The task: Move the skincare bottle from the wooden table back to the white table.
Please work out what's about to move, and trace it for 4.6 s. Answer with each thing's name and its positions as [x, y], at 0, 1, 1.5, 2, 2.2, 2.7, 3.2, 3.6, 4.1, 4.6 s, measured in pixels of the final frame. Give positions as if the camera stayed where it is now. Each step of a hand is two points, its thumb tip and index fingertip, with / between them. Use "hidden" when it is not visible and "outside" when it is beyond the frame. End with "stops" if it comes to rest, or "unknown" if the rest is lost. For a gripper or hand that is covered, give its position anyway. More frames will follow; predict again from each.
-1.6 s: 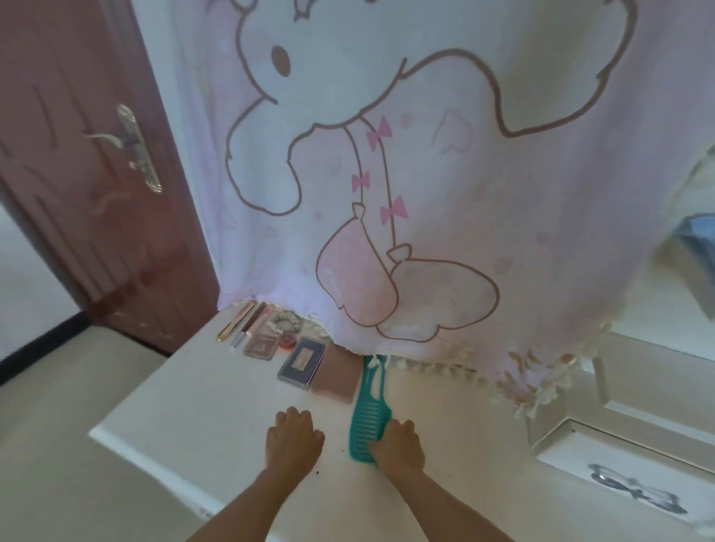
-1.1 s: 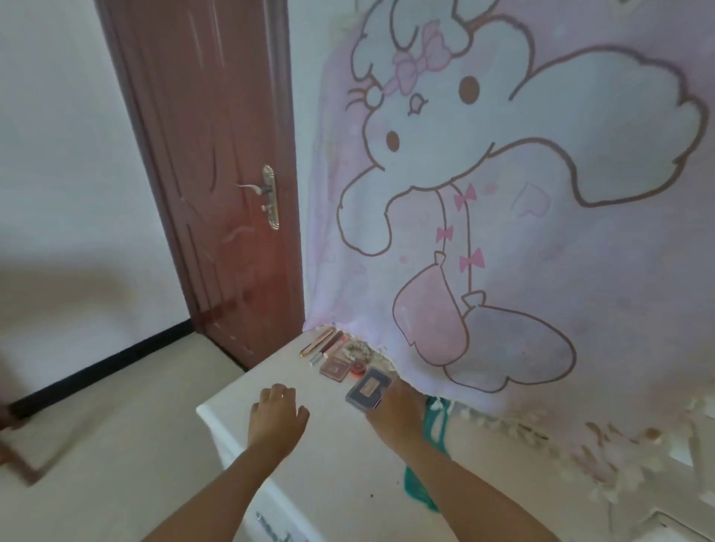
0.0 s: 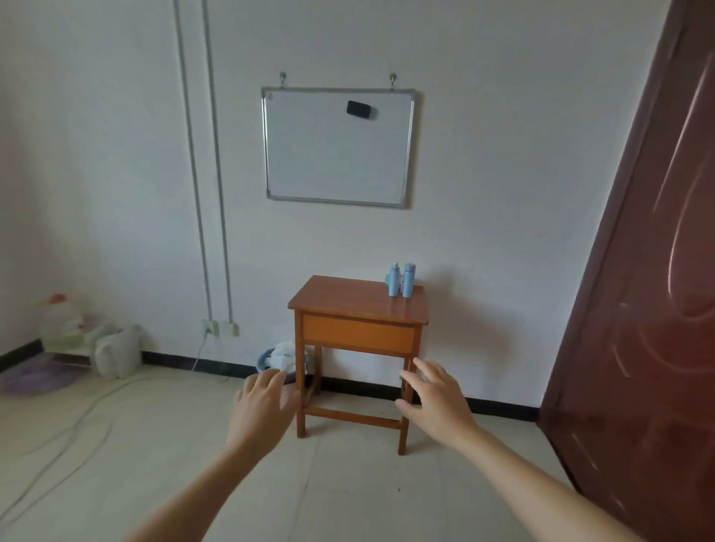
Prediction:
blue pump bottle: [393, 282] [393, 282] [393, 282] [393, 282] [393, 282] [395, 279] [395, 280] [409, 269] [456, 286] [489, 376]
blue capped skincare bottle: [408, 280] [408, 280] [408, 280] [408, 280] [408, 280] [408, 279] [409, 281] [429, 273] [465, 292] [470, 397]
left hand: [296, 384]/[290, 371] [326, 293]/[321, 287] [338, 271]/[335, 268] [380, 267]/[376, 262] [390, 272]/[382, 266] [398, 275]/[394, 270] [397, 276]/[395, 271] [409, 266]/[411, 258] [450, 282]/[462, 271] [479, 364]/[493, 358]
right hand: [394, 392]/[396, 362] [376, 293]/[377, 282] [382, 278]/[387, 270] [409, 271]/[415, 263] [410, 273]/[416, 265] [404, 274]/[408, 263] [403, 274]/[410, 266] [423, 266]/[432, 256] [463, 285]/[472, 267] [473, 378]/[498, 360]

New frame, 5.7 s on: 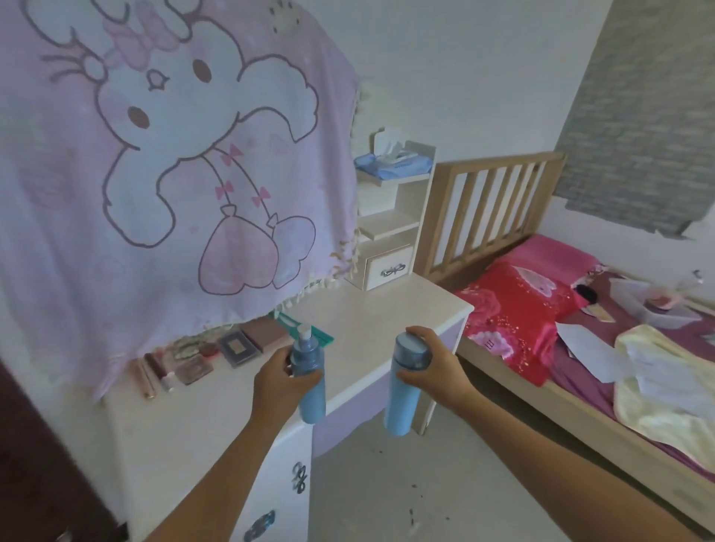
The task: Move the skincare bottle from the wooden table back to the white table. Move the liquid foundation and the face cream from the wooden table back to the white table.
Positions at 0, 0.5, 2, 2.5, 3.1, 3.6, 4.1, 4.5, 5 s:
blue pump bottle: [308, 375] [333, 308] [307, 280] stops
blue capped skincare bottle: [406, 383] [393, 306] [327, 272] stops
left hand: [319, 373]/[304, 356] [347, 301]/[330, 294] [311, 282]/[289, 285] [256, 348]/[224, 359] unknown
right hand: [397, 372]/[404, 332] [384, 300]/[385, 273] [335, 289]/[336, 286] [287, 324]/[274, 317] outside unknown

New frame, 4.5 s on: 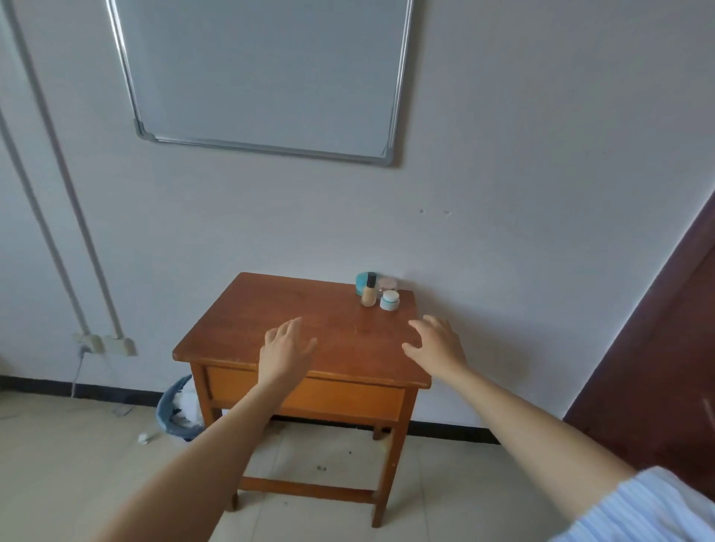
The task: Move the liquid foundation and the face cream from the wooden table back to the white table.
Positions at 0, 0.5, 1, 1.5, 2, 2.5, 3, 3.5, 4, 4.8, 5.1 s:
foundation bottle with black cap: [369, 291] [369, 291] [370, 286] [370, 290] [381, 271] [446, 304] outside hidden hidden hidden hidden
small white face cream jar: [390, 301] [390, 301] [389, 296] [388, 299] [409, 284] [475, 339] outside hidden hidden hidden hidden
left hand: [314, 332]/[299, 311] [345, 301]/[335, 287] [376, 286]/[366, 279] [376, 285]/[371, 287] [386, 275]/[383, 267] [445, 311]/[445, 305] outside unknown
right hand: [403, 339]/[410, 316] [400, 308]/[409, 297] [389, 299]/[394, 286] [381, 297]/[385, 287] [400, 283]/[409, 273] [459, 332]/[484, 324] outside unknown

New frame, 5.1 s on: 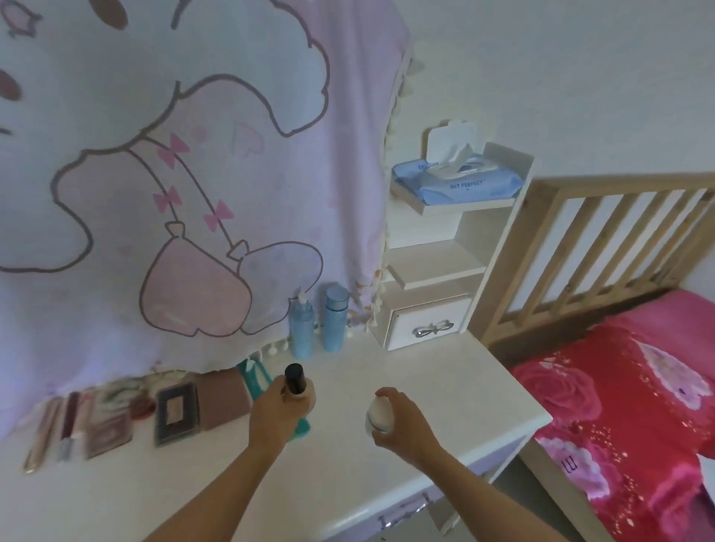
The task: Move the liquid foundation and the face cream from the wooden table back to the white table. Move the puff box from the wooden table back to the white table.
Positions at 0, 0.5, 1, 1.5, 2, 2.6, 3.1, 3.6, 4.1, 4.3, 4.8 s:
foundation bottle with black cap: [296, 389] [300, 351] stops
small white face cream jar: [380, 416] [346, 360] [337, 354] [344, 352] stops
left hand: [309, 396]/[302, 389] [303, 352]/[297, 358] [305, 353]/[300, 356] [266, 392]/[238, 379] outside unknown
right hand: [372, 432]/[375, 393] [340, 371]/[343, 347] [333, 364]/[335, 343] [316, 404]/[309, 355] outside unknown

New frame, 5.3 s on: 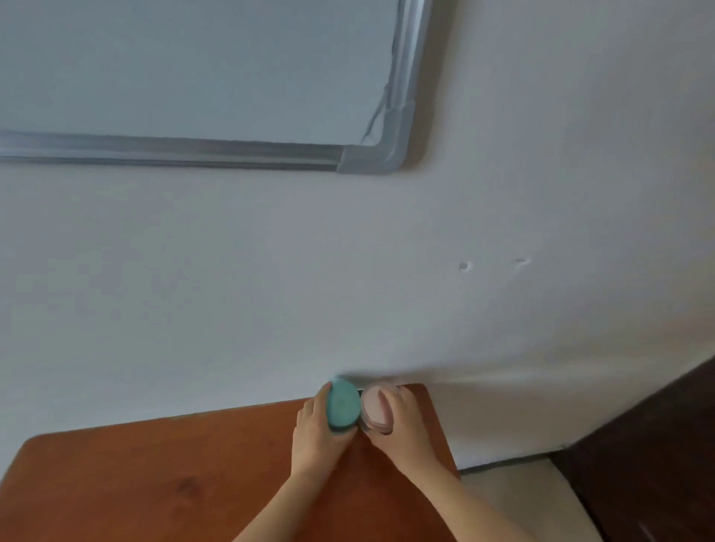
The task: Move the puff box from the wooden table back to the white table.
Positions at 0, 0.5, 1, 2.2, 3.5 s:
teal puff box: [342, 405] [398, 419] outside hidden hidden
round pink powder box: [379, 409] [449, 449] outside hidden hidden
left hand: [359, 420]/[327, 380] [411, 444]/[388, 387] outside unknown
right hand: [362, 431]/[375, 391] [438, 468]/[451, 423] outside unknown

